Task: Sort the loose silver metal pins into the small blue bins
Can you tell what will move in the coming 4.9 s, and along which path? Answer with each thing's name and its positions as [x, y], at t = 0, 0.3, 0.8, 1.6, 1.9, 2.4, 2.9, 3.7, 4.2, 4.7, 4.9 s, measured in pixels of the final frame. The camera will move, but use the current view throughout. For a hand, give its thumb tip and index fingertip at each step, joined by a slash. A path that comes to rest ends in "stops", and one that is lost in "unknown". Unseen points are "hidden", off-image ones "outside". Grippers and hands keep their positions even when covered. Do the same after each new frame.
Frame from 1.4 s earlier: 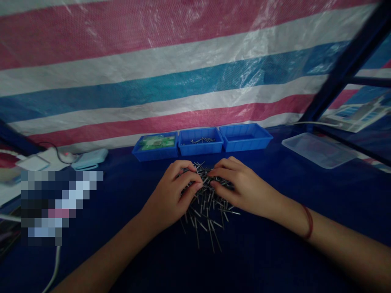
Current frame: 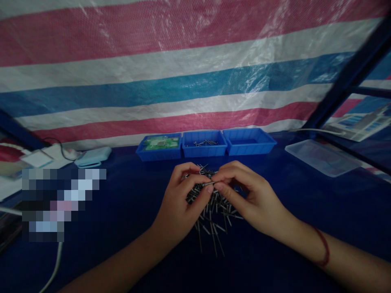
silver metal pin: [209, 184] [210, 184] [212, 152] hidden hidden hidden hidden hidden hidden hidden hidden
left hand: [207, 187]/[211, 184] [206, 184]/[208, 182] [197, 177]/[200, 178] [192, 185]/[202, 184] [190, 188]/[196, 190] [196, 184]/[199, 182] [194, 178]/[199, 176] [191, 167]/[192, 168] [207, 182]/[210, 183] [212, 192]/[215, 192] [212, 191]/[216, 191]
right hand: [218, 186]/[211, 183] [216, 185]/[211, 183] [219, 151]/[214, 153] [230, 163]/[226, 166] [227, 169]/[223, 173] [222, 176]/[219, 180] [222, 178]/[219, 181] [222, 176]/[217, 177] [216, 181]/[215, 183] [216, 185]/[214, 186] [216, 186]/[211, 187]

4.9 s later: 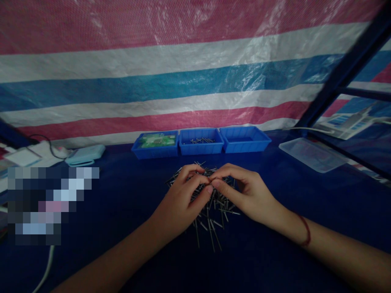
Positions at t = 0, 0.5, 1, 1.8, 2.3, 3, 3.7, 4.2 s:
silver metal pin: [210, 182] [209, 180] [210, 182] [208, 120] hidden hidden hidden hidden
left hand: [210, 188]/[213, 188] [204, 182]/[206, 181] [205, 182]/[206, 180] [188, 171]/[190, 164] [182, 172]/[188, 169] [184, 173]/[189, 172] [189, 173]/[189, 174] [194, 174]/[199, 172]
right hand: [214, 182]/[209, 184] [217, 182]/[210, 180] [214, 184]/[206, 183] [216, 119]/[212, 121] [211, 141]/[209, 145] [220, 161]/[217, 166] [218, 162]/[216, 168] [203, 180]/[200, 183]

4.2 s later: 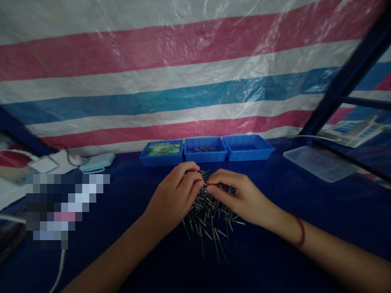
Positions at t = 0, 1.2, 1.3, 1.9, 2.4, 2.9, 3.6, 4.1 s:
left hand: [199, 182]/[203, 181] [201, 184]/[206, 181] [202, 186]/[207, 182] [186, 173]/[189, 167] [184, 180]/[190, 180] [198, 185]/[201, 183] [198, 183]/[203, 181] [199, 182]/[200, 181]
right hand: [208, 188]/[204, 191] [210, 191]/[209, 183] [210, 189]/[208, 182] [198, 136]/[201, 140] [219, 169]/[217, 171] [218, 175]/[212, 177] [216, 180]/[210, 185] [210, 184]/[209, 187]

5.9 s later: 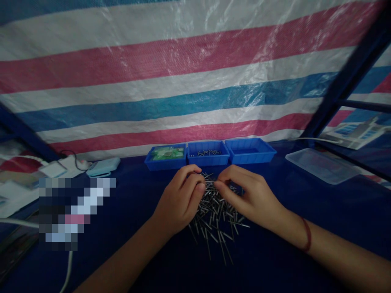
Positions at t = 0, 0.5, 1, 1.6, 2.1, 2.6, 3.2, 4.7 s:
left hand: [200, 184]/[206, 183] [187, 174]/[191, 169] [194, 184]/[197, 182] [198, 185]/[201, 187] [200, 184]/[199, 184] [200, 183]/[201, 183] [216, 195]/[221, 195] [213, 193]/[214, 192]
right hand: [218, 183]/[220, 188] [199, 145]/[201, 149] [227, 180]/[223, 184] [226, 185]/[222, 190] [222, 188]/[219, 192] [222, 189]/[219, 192] [221, 188]/[223, 189] [222, 193]/[218, 196]

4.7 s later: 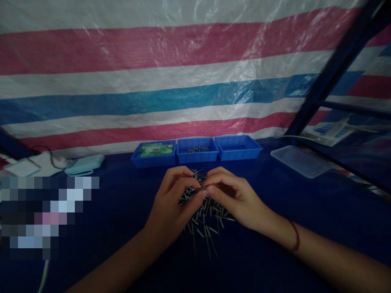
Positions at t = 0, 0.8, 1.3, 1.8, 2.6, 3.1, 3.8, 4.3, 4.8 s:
silver metal pin: [204, 188] [192, 138] hidden hidden hidden hidden hidden hidden hidden
left hand: [199, 189]/[200, 188] [178, 178]/[183, 176] [178, 183]/[187, 183] [186, 193]/[193, 191] [181, 179]/[185, 176] [185, 180]/[184, 179] [191, 174]/[192, 176] [207, 187]/[211, 187] [205, 188]/[207, 187]
right hand: [207, 189]/[204, 192] [192, 139]/[192, 138] [219, 167]/[215, 165] [216, 175]/[210, 174] [212, 182]/[208, 185] [212, 183]/[208, 186] [209, 181]/[206, 178] [211, 182]/[208, 185] [212, 185]/[207, 184]

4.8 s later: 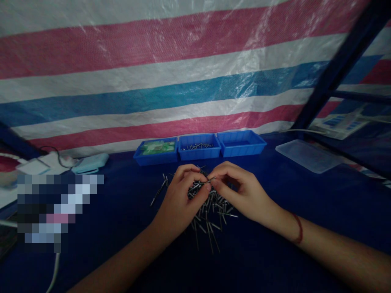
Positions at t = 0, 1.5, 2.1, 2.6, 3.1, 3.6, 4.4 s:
left hand: [207, 185]/[208, 184] [160, 195]/[158, 199] [186, 178]/[187, 177] [184, 180]/[186, 186] [194, 172]/[195, 177] [199, 176]/[201, 181] [201, 178]/[203, 176]
right hand: [213, 181]/[208, 180] [211, 165]/[207, 159] [212, 174]/[206, 170] [210, 178]/[204, 175] [202, 185]/[197, 180] [203, 180]/[202, 181] [201, 183]/[198, 186]

